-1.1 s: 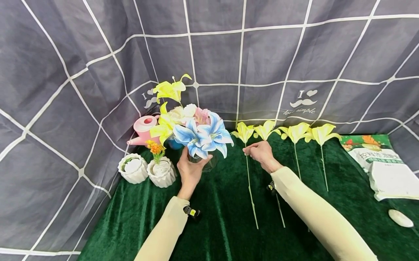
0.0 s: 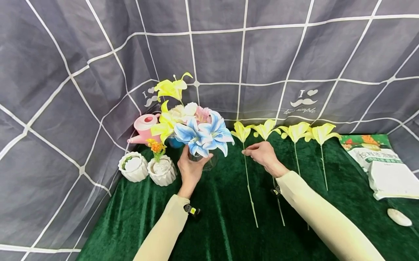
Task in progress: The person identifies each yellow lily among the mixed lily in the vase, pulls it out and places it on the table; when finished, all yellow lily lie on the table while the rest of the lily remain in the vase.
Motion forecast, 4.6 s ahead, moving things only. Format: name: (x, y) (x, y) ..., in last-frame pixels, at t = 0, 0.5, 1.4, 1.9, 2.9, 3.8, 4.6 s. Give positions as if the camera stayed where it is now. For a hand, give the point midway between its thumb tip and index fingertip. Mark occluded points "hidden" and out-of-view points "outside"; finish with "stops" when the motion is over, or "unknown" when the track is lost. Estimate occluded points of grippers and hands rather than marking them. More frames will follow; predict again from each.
yellow lily with long stem: (173, 89) (173, 89) (173, 89) (173, 89) (173, 88) (195, 64) (238, 46)
right hand: (247, 152) (249, 143) (219, 108) (193, 100) (183, 105) (196, 86) (225, 67)

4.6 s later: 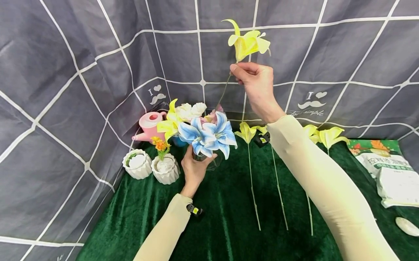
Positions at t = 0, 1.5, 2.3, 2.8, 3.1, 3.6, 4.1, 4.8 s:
yellow lily with long stem: (247, 46) (402, 31) (256, 106) (233, 121) (233, 127) (234, 133) (225, 160) (222, 160)
right hand: (233, 67) (352, 54) (251, 123) (232, 137) (231, 143) (232, 147) (233, 149) (246, 136)

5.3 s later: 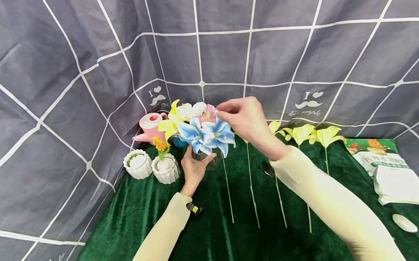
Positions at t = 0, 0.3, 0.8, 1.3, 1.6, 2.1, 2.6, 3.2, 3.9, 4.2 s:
yellow lily with short stem: (172, 123) (172, 123) (172, 123) (176, 125) (175, 126) (173, 128) (169, 122) (168, 106) (202, 72) (223, 67)
right hand: (218, 112) (191, 118) (189, 123) (191, 125) (191, 126) (191, 128) (189, 130) (185, 119) (201, 96) (215, 91)

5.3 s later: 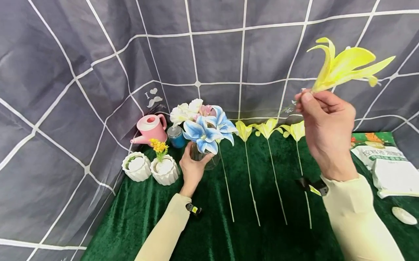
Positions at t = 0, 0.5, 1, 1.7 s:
yellow lily with short stem: (340, 69) (369, 110) (359, 137) (350, 161)
right hand: (306, 96) (352, 135) unknown

